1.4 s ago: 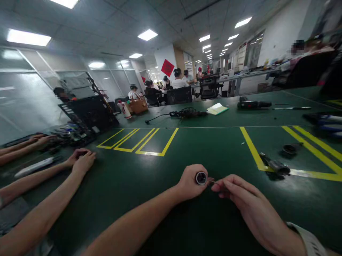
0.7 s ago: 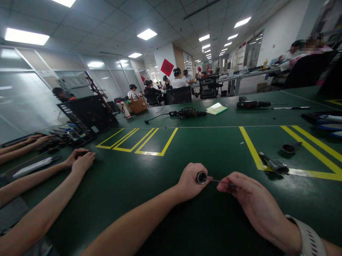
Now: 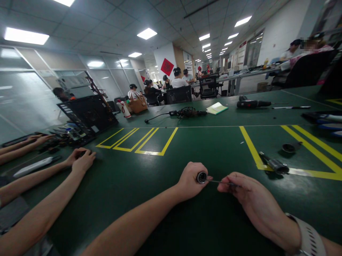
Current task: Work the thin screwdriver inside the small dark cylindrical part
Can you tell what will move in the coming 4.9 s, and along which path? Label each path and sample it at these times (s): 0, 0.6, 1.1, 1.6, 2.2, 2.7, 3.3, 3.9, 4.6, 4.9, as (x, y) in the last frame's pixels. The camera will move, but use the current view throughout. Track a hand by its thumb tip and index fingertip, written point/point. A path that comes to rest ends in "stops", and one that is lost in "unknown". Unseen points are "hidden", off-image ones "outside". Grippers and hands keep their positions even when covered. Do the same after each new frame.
thin purple-handled screwdriver: (228, 183) (233, 184) (236, 184) (239, 183) (243, 182) (227, 181) (219, 182) (220, 182) (229, 194) (226, 182)
left hand: (212, 179)/(205, 180) (209, 177)/(204, 179) (209, 175)/(205, 176) (211, 179)/(207, 178) (213, 184)/(215, 179) (210, 174)/(202, 174) (210, 174)/(201, 176) (207, 173)/(202, 175) (205, 176)/(204, 179) (209, 175)/(205, 178)
right hand: (227, 174)/(224, 181) (231, 175)/(231, 186) (225, 174)/(226, 186) (226, 171)/(230, 183) (229, 169)/(237, 185) (235, 176)/(228, 180) (223, 178)/(215, 182) (224, 177)/(219, 183) (217, 188)/(214, 195) (224, 173)/(221, 180)

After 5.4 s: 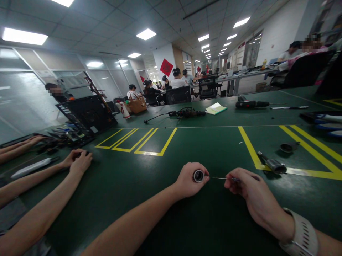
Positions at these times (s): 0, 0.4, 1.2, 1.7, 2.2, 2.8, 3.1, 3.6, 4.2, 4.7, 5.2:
thin purple-handled screwdriver: (234, 179) (239, 180) (231, 190) (232, 187) (221, 180) (221, 180) (223, 179) (227, 180) (236, 182) (238, 172) (233, 171)
small dark cylindrical part: (198, 176) (202, 179) (201, 173) (200, 176) (199, 176) (199, 175) (199, 174) (198, 173) (201, 176) (203, 178) (195, 169)
left hand: (209, 179)/(206, 178) (210, 183)/(208, 181) (204, 177)/(206, 175) (207, 176)/(205, 179) (206, 174)/(203, 178) (205, 174)/(203, 178) (204, 174)/(203, 177) (200, 173)/(202, 175) (209, 180)/(208, 177) (211, 182)/(210, 179) (198, 172)/(198, 164)
right hand: (228, 171)/(228, 179) (233, 170)/(234, 179) (221, 186)/(218, 192) (223, 182)/(220, 189) (222, 178)/(221, 182) (223, 176)/(223, 179) (225, 175)/(225, 180) (229, 175)/(229, 181) (227, 176)/(228, 183) (237, 167)/(240, 173) (224, 168)/(221, 166)

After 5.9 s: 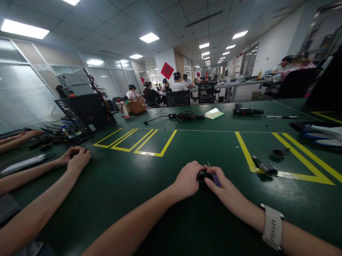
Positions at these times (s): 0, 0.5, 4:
thin purple-handled screwdriver: (214, 176) (200, 171) hidden
small dark cylindrical part: (201, 176) (192, 168) (210, 215)
left hand: (199, 178)/(206, 175) (181, 162)/(190, 156) (213, 240)/(223, 217)
right hand: (206, 179)/(206, 174) (194, 178)/(193, 172) unknown

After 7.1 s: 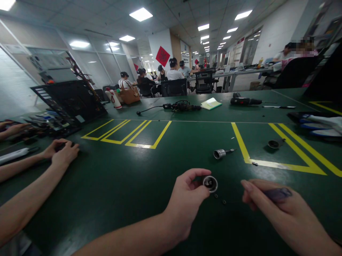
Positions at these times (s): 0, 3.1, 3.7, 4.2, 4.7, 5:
thin purple-handled screwdriver: (267, 193) hidden (254, 185) (246, 191) (259, 203) (257, 217)
small dark cylindrical part: (210, 184) (212, 191) (208, 186) (205, 183) (206, 177) (211, 185)
left hand: (215, 190)/(212, 174) (214, 192)/(217, 184) (211, 186)/(214, 179) (210, 183)/(210, 174) (212, 183)/(206, 167) (216, 188)/(213, 173)

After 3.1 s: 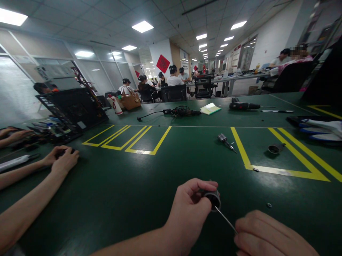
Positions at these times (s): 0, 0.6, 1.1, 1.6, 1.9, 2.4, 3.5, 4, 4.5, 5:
thin purple-handled screwdriver: hidden (255, 193) (247, 200) (260, 213) (258, 229) (249, 232) (232, 180) (219, 191) (215, 181) (216, 186)
small dark cylindrical part: (212, 200) (208, 195) (205, 192) (206, 185) (211, 194) (210, 198) (187, 164) (195, 176) (195, 178) (197, 181)
left hand: (215, 201)/(217, 192) (212, 195)/(214, 188) (210, 191)/(210, 182) (212, 191)/(207, 174) (216, 196)/(214, 181) (210, 194)/(215, 188) (198, 169)/(191, 159) (203, 180)/(198, 179) (206, 183)/(200, 183) (206, 184)/(201, 184)

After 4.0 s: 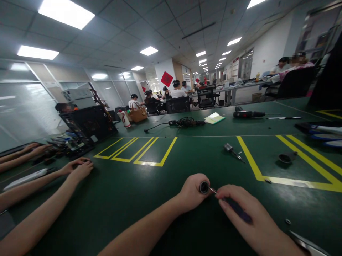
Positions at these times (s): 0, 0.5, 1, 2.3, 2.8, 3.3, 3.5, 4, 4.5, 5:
thin purple-handled screwdriver: (230, 203) (225, 192) (226, 197) (226, 194) (226, 191) (230, 190) (228, 191) (228, 191) (233, 187) (223, 193)
small dark cylindrical part: (204, 187) (205, 190) (207, 193) (205, 189) (205, 190) (208, 190) (208, 189) (199, 181) (201, 184) (201, 184)
left hand: (213, 192)/(208, 191) (216, 194)/(210, 195) (216, 196)/(211, 196) (213, 193)/(208, 193) (214, 195)/(209, 193) (211, 190)/(208, 191) (209, 188)/(207, 190) (210, 186)/(207, 183) (211, 189)/(208, 186) (211, 186)/(204, 187)
right hand: (222, 201)/(218, 205) (229, 185)/(224, 195) (226, 198)/(224, 206) (226, 192)/(223, 201) (229, 185)/(228, 193) (232, 183)/(231, 191) (231, 184)/(230, 193) (229, 185)/(228, 194) (237, 182)/(234, 190) (220, 189)/(215, 195)

